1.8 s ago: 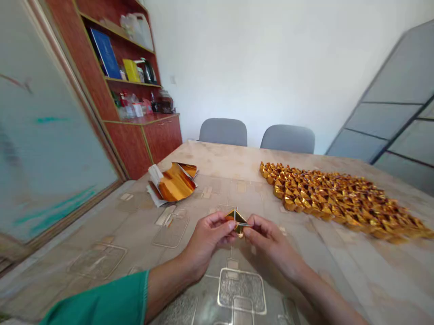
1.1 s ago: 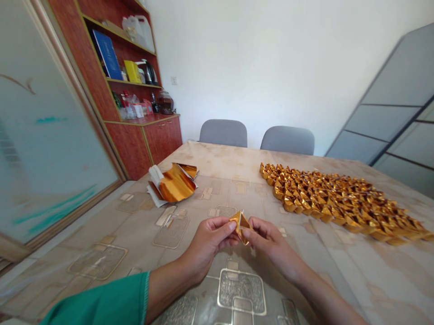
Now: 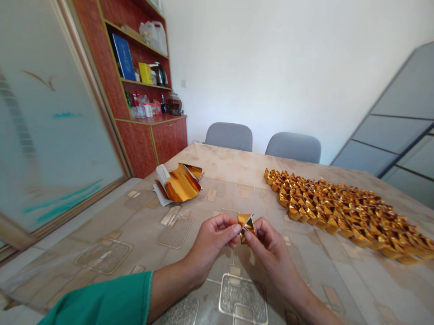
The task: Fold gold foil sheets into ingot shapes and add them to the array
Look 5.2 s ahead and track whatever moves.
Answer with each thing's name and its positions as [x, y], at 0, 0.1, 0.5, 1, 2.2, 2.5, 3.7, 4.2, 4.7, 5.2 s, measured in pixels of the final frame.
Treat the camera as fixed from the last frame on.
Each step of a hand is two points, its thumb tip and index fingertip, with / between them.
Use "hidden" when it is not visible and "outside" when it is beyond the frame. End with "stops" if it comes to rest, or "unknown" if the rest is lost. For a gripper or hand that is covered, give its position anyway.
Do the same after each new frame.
gold foil ingot: [245, 226] [245, 227] [248, 234] [253, 247] [248, 247] [243, 248] [240, 245] stops
right hand: [245, 230]/[249, 242] [245, 231]/[250, 243] [257, 226]/[242, 235] [259, 238]/[254, 247] [257, 243]/[254, 244] [252, 245]/[252, 244] [251, 246]/[248, 246] [251, 245]/[246, 243] [250, 247]/[246, 244] [250, 248]/[245, 241]

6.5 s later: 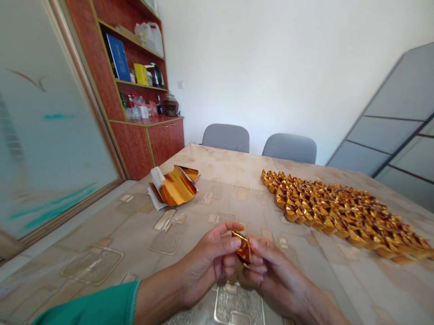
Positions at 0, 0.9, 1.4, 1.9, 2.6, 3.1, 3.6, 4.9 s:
gold foil ingot: [243, 247] [239, 247] [235, 251] [235, 249] [236, 247] [240, 241] [241, 242] [236, 249]
left hand: [242, 240]/[241, 230] [238, 240]/[237, 229] [240, 245]/[235, 233] [242, 246]/[235, 234] [236, 241]/[233, 230] [233, 236]/[234, 227] [236, 243]/[236, 228] [243, 251]/[241, 240]

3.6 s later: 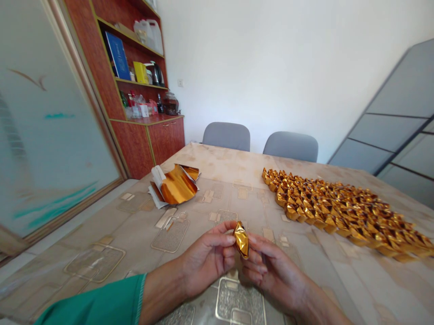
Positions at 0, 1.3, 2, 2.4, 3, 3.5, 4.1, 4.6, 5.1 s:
left hand: [237, 241]/[237, 227] [244, 249]/[242, 238] [239, 237]/[244, 236] [240, 238]/[240, 225] [243, 243]/[244, 233] [242, 237]/[244, 229] [244, 238]/[247, 229] [243, 235]/[245, 228] [244, 243]/[245, 234]
right hand: [249, 240]/[250, 247] [244, 241]/[242, 249] [245, 239]/[244, 249] [255, 235]/[254, 245] [247, 239]/[246, 245] [253, 238]/[250, 242] [254, 239]/[250, 241] [253, 238]/[249, 241] [244, 238]/[240, 243]

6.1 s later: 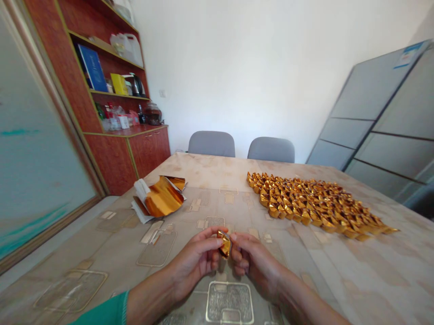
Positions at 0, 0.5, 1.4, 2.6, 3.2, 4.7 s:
gold foil ingot: [224, 245] [224, 235] [403, 244] hidden hidden hidden
gold foil sheet with white back: [163, 198] [163, 198] [163, 198] [163, 198] [161, 194] [219, 228]
left hand: [226, 241]/[226, 232] [226, 235]/[222, 231] [225, 236]/[225, 229] [178, 200]/[185, 198] [178, 209]/[175, 203] [224, 248]/[230, 248]
right hand: [231, 234]/[230, 247] [227, 249]/[219, 232] [403, 252]/[407, 249] [305, 212]/[301, 207] [233, 235]/[229, 239] [243, 218]/[231, 224]

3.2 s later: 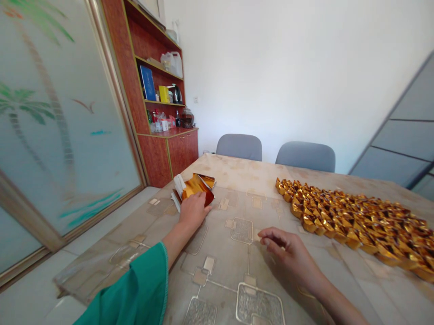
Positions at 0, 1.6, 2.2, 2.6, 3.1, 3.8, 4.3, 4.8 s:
gold foil sheet with white back: [197, 190] [256, 229] [257, 246] [265, 264] [264, 270] [260, 255] [257, 250] [257, 250]
left hand: [209, 206]/[206, 199] [256, 251]/[261, 253] [236, 237]/[237, 242] [246, 252]/[254, 250] [244, 271]/[253, 269] [243, 267]/[244, 252] [237, 257]/[246, 245] [237, 256]/[245, 243]
right hand: [264, 240]/[259, 243] [277, 224]/[263, 228] [275, 269]/[260, 260] [287, 294]/[263, 283] [285, 272]/[282, 277] [281, 261]/[281, 275] [276, 256]/[281, 269] [279, 254]/[282, 266]

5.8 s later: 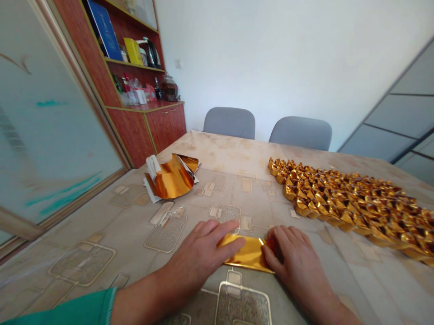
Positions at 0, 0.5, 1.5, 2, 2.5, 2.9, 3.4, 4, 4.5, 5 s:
left hand: [227, 252]/[243, 244] [240, 272]/[259, 269] [233, 273]/[229, 273] [233, 256]/[229, 261] [227, 266]/[230, 267] [225, 259]/[230, 252] [227, 244]/[222, 242] [225, 243]/[220, 241] [225, 243]/[220, 241] [221, 238]/[214, 236]
right hand: [267, 245]/[269, 248] [262, 256]/[259, 264] [259, 258]/[257, 262] [263, 260]/[260, 266] [264, 258]/[267, 265] [241, 262]/[240, 273] [247, 260]/[245, 268] [244, 258]/[240, 260] [237, 260]/[240, 264] [240, 256]/[240, 261]

